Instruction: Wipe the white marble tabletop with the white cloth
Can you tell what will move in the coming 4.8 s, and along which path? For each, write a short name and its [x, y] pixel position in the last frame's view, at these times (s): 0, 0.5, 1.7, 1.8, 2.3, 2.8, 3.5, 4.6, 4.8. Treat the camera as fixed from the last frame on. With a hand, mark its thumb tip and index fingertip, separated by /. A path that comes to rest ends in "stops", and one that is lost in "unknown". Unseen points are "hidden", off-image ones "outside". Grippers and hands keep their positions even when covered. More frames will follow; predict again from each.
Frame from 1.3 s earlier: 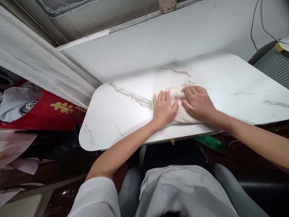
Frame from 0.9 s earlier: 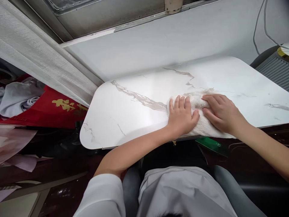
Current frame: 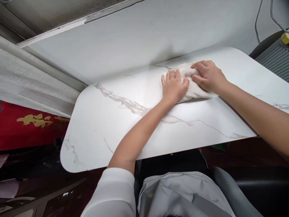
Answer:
white cloth: [191, 82] [188, 70] [218, 64] [220, 66] [242, 96] [275, 119] [272, 89] [216, 56] [216, 57]
left hand: [184, 78]/[180, 71] [182, 65]/[180, 61] [213, 60]/[208, 52] [216, 62]/[210, 55] [237, 90]/[226, 79] [275, 114]/[255, 94] [270, 83]/[256, 74] [217, 45]/[209, 45] [213, 50]/[208, 47]
right hand: [193, 75]/[190, 70] [191, 63]/[189, 58] [223, 56]/[219, 51] [226, 59]/[223, 53] [249, 89]/[241, 81] [286, 113]/[274, 99] [279, 80]/[270, 72] [221, 45]/[223, 43] [222, 48]/[223, 46]

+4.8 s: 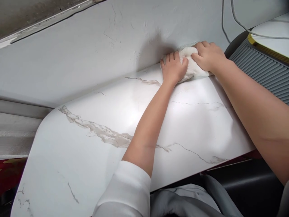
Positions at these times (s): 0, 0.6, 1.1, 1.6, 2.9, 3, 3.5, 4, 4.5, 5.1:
white cloth: [190, 63] [203, 107] [192, 144] [169, 109] [147, 84] [146, 86] [157, 142] [145, 160] [121, 117] [111, 95]
left hand: [184, 57]/[181, 53] [197, 103]/[187, 89] [185, 144]/[183, 121] [163, 106]/[161, 93] [139, 80]/[140, 72] [139, 85]/[141, 76] [149, 139]/[149, 121] [137, 160]/[138, 138] [112, 116]/[115, 103] [103, 91]/[107, 84]
right hand: [193, 54]/[195, 50] [208, 98]/[199, 85] [197, 137]/[189, 116] [172, 102]/[167, 91] [149, 75]/[146, 71] [149, 80]/[146, 75] [160, 136]/[156, 118] [147, 156]/[144, 133] [120, 112]/[122, 104] [110, 88]/[112, 83]

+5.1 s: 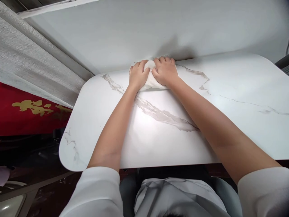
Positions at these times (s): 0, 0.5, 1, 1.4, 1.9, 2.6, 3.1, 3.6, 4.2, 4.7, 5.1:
white cloth: [151, 75] [143, 76] [144, 97] [144, 139] [127, 141] [118, 92] [117, 82] [116, 78] [107, 103] [86, 150] [82, 148]
left hand: [147, 69]/[151, 63] [139, 71]/[142, 64] [139, 92]/[141, 83] [138, 134]/[140, 119] [121, 137]/[124, 121] [114, 89]/[117, 80] [114, 73]/[114, 70] [112, 72]/[113, 66] [102, 99]/[106, 89] [78, 148]/[84, 131] [72, 144]/[79, 128]
right hand: [155, 67]/[155, 65] [143, 66]/[147, 66] [147, 93]/[147, 84] [146, 140]/[145, 120] [128, 143]/[126, 124] [119, 89]/[119, 83] [117, 76]/[118, 71] [110, 66]/[121, 77] [108, 102]/[109, 90] [81, 157]/[84, 135] [75, 151]/[80, 131]

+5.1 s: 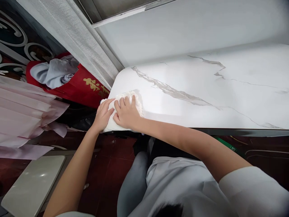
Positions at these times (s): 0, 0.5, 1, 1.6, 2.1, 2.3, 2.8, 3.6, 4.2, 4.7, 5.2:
white cloth: [117, 113] [124, 87] [129, 75] [131, 70] [135, 77] [139, 87] [158, 115] [159, 76] [162, 65] [166, 69] [179, 88]
left hand: [113, 108]/[116, 100] [120, 86]/[123, 79] [128, 71]/[127, 67] [128, 66]/[128, 62] [132, 75]/[134, 68] [136, 83]/[137, 76] [153, 111]/[154, 99] [156, 73]/[158, 67] [163, 57]/[160, 56] [163, 65]/[165, 60] [174, 84]/[174, 76]
right hand: [115, 112]/[117, 101] [124, 87]/[125, 82] [129, 71]/[129, 68] [133, 62]/[137, 73] [137, 74]/[135, 69] [142, 84]/[139, 79] [161, 117]/[157, 102] [162, 74]/[159, 69] [163, 59]/[162, 57] [169, 65]/[166, 61] [184, 87]/[178, 78]

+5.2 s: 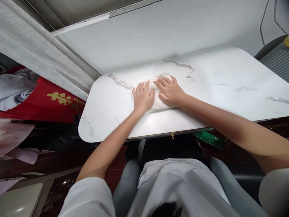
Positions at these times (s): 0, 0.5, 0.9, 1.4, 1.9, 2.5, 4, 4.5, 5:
white cloth: [157, 93] [179, 117] [176, 104] [169, 72] [168, 66] [179, 75] [202, 78] [195, 63] [194, 60]
left hand: [151, 90]/[150, 82] [174, 114]/[174, 101] [172, 99]/[172, 89] [165, 68]/[167, 63] [166, 59]/[166, 55] [174, 72]/[174, 65] [199, 73]/[198, 65] [194, 57]/[196, 52] [193, 54]/[195, 48]
right hand: [160, 92]/[154, 84] [183, 119]/[174, 103] [178, 101]/[172, 90] [169, 65]/[167, 64] [167, 55]/[167, 56] [181, 70]/[176, 66] [205, 70]/[200, 67] [198, 56]/[193, 53] [197, 54]/[193, 50]

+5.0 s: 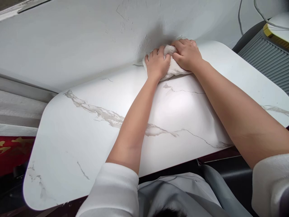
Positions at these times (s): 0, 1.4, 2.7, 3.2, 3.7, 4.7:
white cloth: [171, 61] [251, 126] [208, 53] [207, 54] [219, 94] [183, 91]
left hand: [167, 55]/[169, 47] [249, 123]/[240, 102] [204, 44]/[201, 38] [201, 47]/[199, 40] [213, 88]/[211, 75] [177, 85]/[178, 74]
right hand: [173, 54]/[167, 48] [259, 120]/[248, 100] [206, 38]/[207, 36] [208, 42]/[207, 39] [225, 92]/[221, 78] [184, 82]/[179, 73]

